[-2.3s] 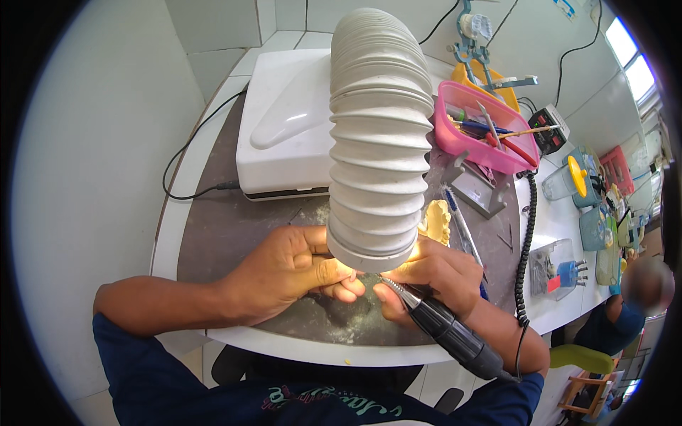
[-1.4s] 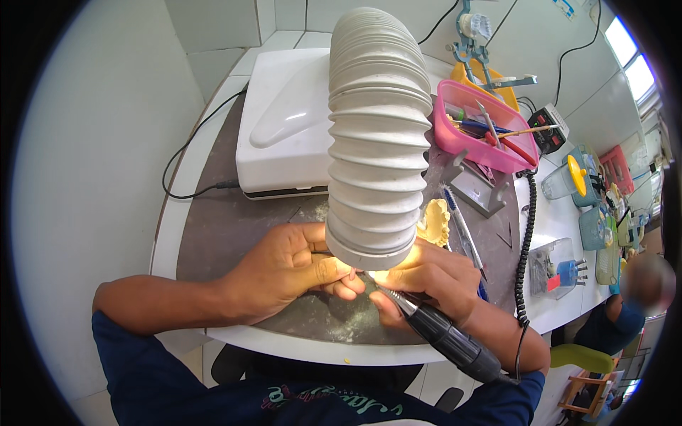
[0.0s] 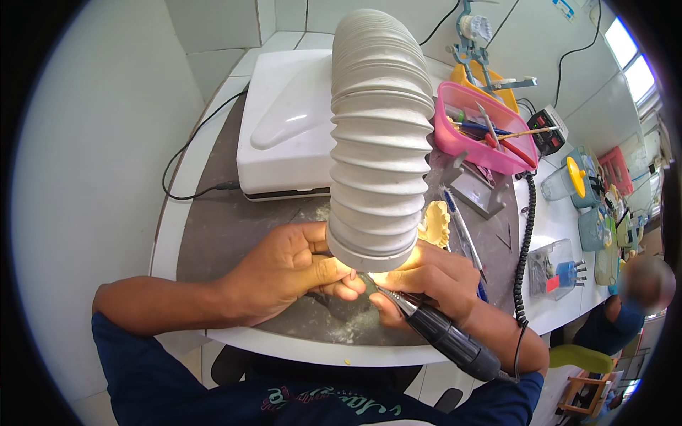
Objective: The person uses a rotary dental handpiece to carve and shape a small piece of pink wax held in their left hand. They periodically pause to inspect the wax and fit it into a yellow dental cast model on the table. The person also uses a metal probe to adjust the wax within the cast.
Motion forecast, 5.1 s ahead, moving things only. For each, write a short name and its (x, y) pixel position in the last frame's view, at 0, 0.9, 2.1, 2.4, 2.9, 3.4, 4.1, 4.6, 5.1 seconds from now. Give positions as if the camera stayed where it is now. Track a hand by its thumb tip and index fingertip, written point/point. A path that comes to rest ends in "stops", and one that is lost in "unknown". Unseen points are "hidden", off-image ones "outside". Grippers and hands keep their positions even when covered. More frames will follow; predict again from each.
black rotary dental handpiece: (445, 333) (448, 328) (445, 327) (445, 333) (447, 332) (446, 328) (441, 332) (454, 320) (453, 319)
left hand: (352, 267)/(363, 252) (350, 270)/(361, 255) (351, 267)/(361, 251) (353, 265)/(361, 251) (350, 268)/(360, 251) (349, 266)/(360, 247) (352, 262)/(365, 250) (354, 272)/(364, 260) (356, 280)/(367, 261)
right hand: (376, 287)/(389, 276) (375, 288)/(390, 269) (375, 282)/(387, 271) (375, 289)/(389, 272) (375, 289)/(389, 270) (383, 280)/(393, 269) (383, 281)/(387, 271) (384, 276)/(393, 264) (384, 273)/(391, 264)

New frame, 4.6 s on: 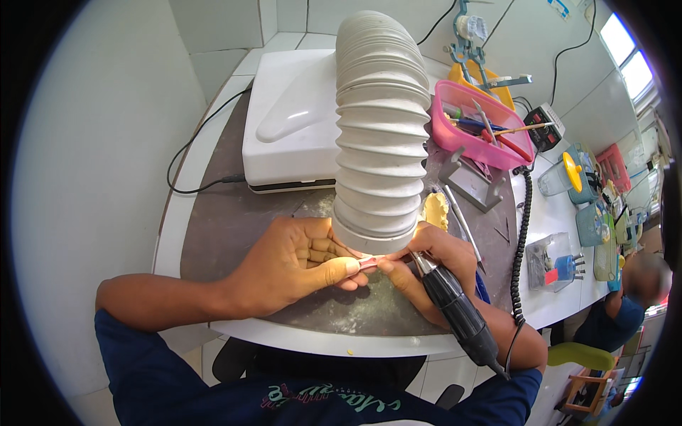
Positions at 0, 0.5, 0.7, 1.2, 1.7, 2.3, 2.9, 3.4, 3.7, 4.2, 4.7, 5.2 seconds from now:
black rotary dental handpiece: (454, 308) (454, 307) (454, 306) (452, 324) (445, 324) (445, 322) (446, 323) (443, 320) (444, 322) stops
left hand: (356, 261)/(365, 251) (358, 270)/(368, 251) (360, 274)/(369, 260) (355, 258)/(364, 248) (361, 260)/(368, 243) (351, 255)/(365, 249) (349, 256)/(360, 247) (353, 261)/(358, 239) (352, 262)/(359, 239) (352, 266)/(363, 241) stops
right hand: (385, 266)/(394, 254) (385, 263)/(391, 253) (383, 263)/(389, 252) (394, 283)/(407, 268) (380, 281)/(399, 268) (378, 282)/(395, 270) (376, 286)/(392, 274) (377, 283)/(391, 271) (379, 278)/(392, 267) (377, 285)/(394, 273) (373, 287)/(389, 277) (374, 286)/(388, 274)

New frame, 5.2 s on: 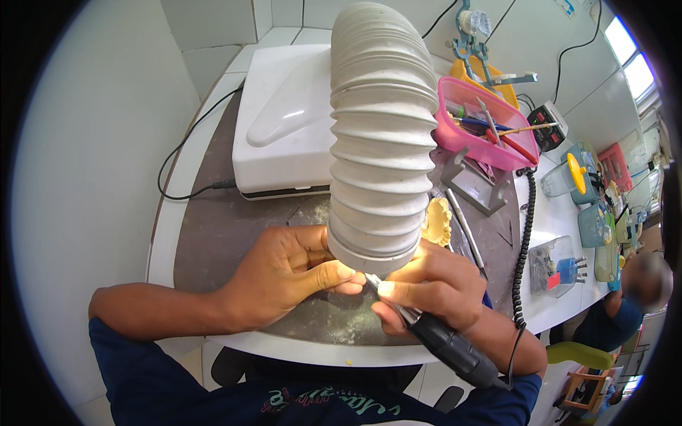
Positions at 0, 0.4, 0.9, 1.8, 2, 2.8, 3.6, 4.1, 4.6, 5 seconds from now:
black rotary dental handpiece: (441, 339) (444, 335) (444, 336) (446, 332) (442, 335) (445, 334) (454, 331) (452, 334) (453, 326) (453, 327)
left hand: (354, 273)/(362, 253) (352, 271)/(361, 242) stops
right hand: (373, 297)/(388, 286) (377, 294)/(392, 282) (377, 297)/(390, 284) (375, 293)/(391, 282) (377, 292)/(392, 279) (382, 286)/(394, 277) (378, 293)/(391, 279) stops

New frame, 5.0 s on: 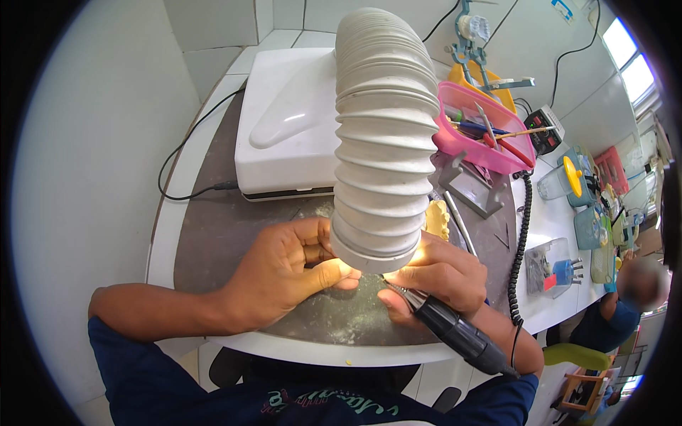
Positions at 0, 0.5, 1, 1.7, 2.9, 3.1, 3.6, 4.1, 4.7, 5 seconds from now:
black rotary dental handpiece: (453, 326) (478, 316) (555, 280) (537, 250) stops
small pink wax piece: hidden hidden hidden (354, 278) (419, 237) (413, 236) (413, 249) (394, 266) (410, 267) (409, 266)
yellow dental cast model: (437, 218) (437, 218) (437, 218) (437, 218) (421, 245) (419, 244) (420, 249) (407, 265) (418, 288) (417, 289)
metal probe: hidden hidden (445, 246) (445, 246) hidden hidden (445, 244) (473, 261) (462, 245) (451, 237)
left hand: (351, 270)/(359, 246) (337, 255)/(349, 247) (345, 285)/(340, 271) (341, 289)/(338, 276) (403, 253)/(432, 218) (403, 254)/(429, 221) (392, 264)/(402, 237) (380, 283)/(400, 250) (393, 281)/(406, 252) (393, 279)/(405, 254)
right hand: (377, 296)/(391, 280) (407, 273)/(420, 254) (527, 267)/(525, 277) (485, 256)/(499, 232) (435, 247)/(434, 237) (428, 251)/(428, 239) (453, 258)/(460, 246) (472, 270)/(481, 259) (474, 244)/(472, 218) (464, 234)/(461, 210)

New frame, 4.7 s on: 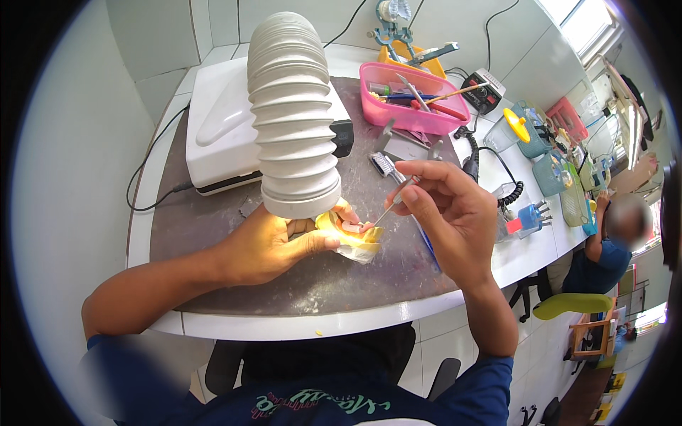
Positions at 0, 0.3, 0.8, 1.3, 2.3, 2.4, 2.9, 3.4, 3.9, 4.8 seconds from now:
small pink wax piece: (354, 227) (353, 226) (355, 237) (355, 236) (361, 254) (361, 254) (357, 245) (356, 239) stops
yellow dental cast model: (354, 234) (353, 235) (352, 242) (352, 241) (356, 255) (355, 255) (357, 251) stops
metal probe: (400, 197) (387, 192) (385, 198) (386, 200) (403, 223) (402, 223) (392, 217) (399, 206) (399, 206) (399, 213)
left hand: (339, 242)/(348, 215) (339, 240)/(348, 217) (340, 251)/(349, 224) (341, 250)/(350, 222) (350, 267)/(363, 247) (350, 268)/(364, 248) (350, 248)/(359, 247) (346, 238)/(357, 239) stops
right hand: (408, 190)/(400, 168) (395, 183)/(388, 164) (389, 196)/(382, 174) (390, 203)/(383, 180) (389, 234)/(411, 235) (388, 235)/(411, 236) (385, 218)/(405, 224) (388, 225)/(411, 214) (390, 220)/(403, 210) (404, 223)/(407, 216)

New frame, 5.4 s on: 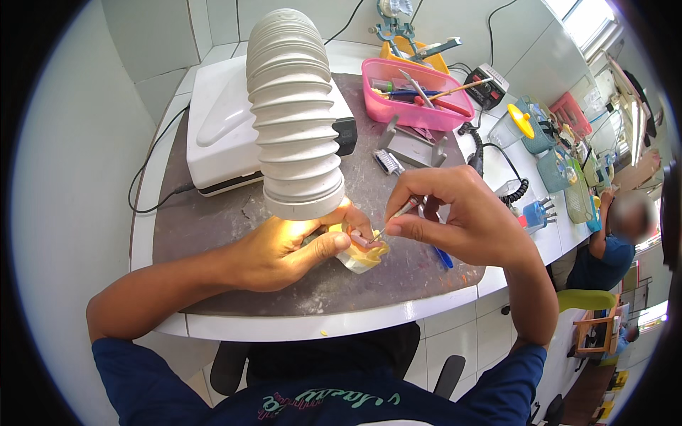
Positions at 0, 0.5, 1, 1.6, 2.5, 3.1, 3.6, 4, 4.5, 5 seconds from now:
small pink wax piece: (360, 239) (360, 239) (361, 239) (359, 238) (365, 245) (366, 246) hidden hidden hidden (353, 256)
yellow dental cast model: (360, 248) (361, 248) (361, 248) (359, 248) (354, 241) (354, 242) (353, 236) (367, 202) (350, 227) (354, 231)
metal probe: (402, 211) (405, 212) (409, 206) (418, 205) (383, 208) stops
left hand: (350, 239)/(362, 243) (352, 238)/(364, 242) (352, 238)/(364, 242) (351, 239)/(361, 243) (351, 267)/(354, 237) (359, 263)/(359, 232) (345, 199)/(343, 202) (331, 192)/(345, 170) (351, 248)/(349, 202) (345, 269)/(346, 254)
right hand: (393, 228)/(398, 216) (404, 225)/(414, 216) (397, 216)/(419, 219) (422, 210)/(421, 200) (389, 247)/(390, 237) (388, 252)/(394, 240) (362, 241)/(365, 215) (372, 182)/(370, 186) (373, 247)/(376, 201) (373, 261)/(371, 248)

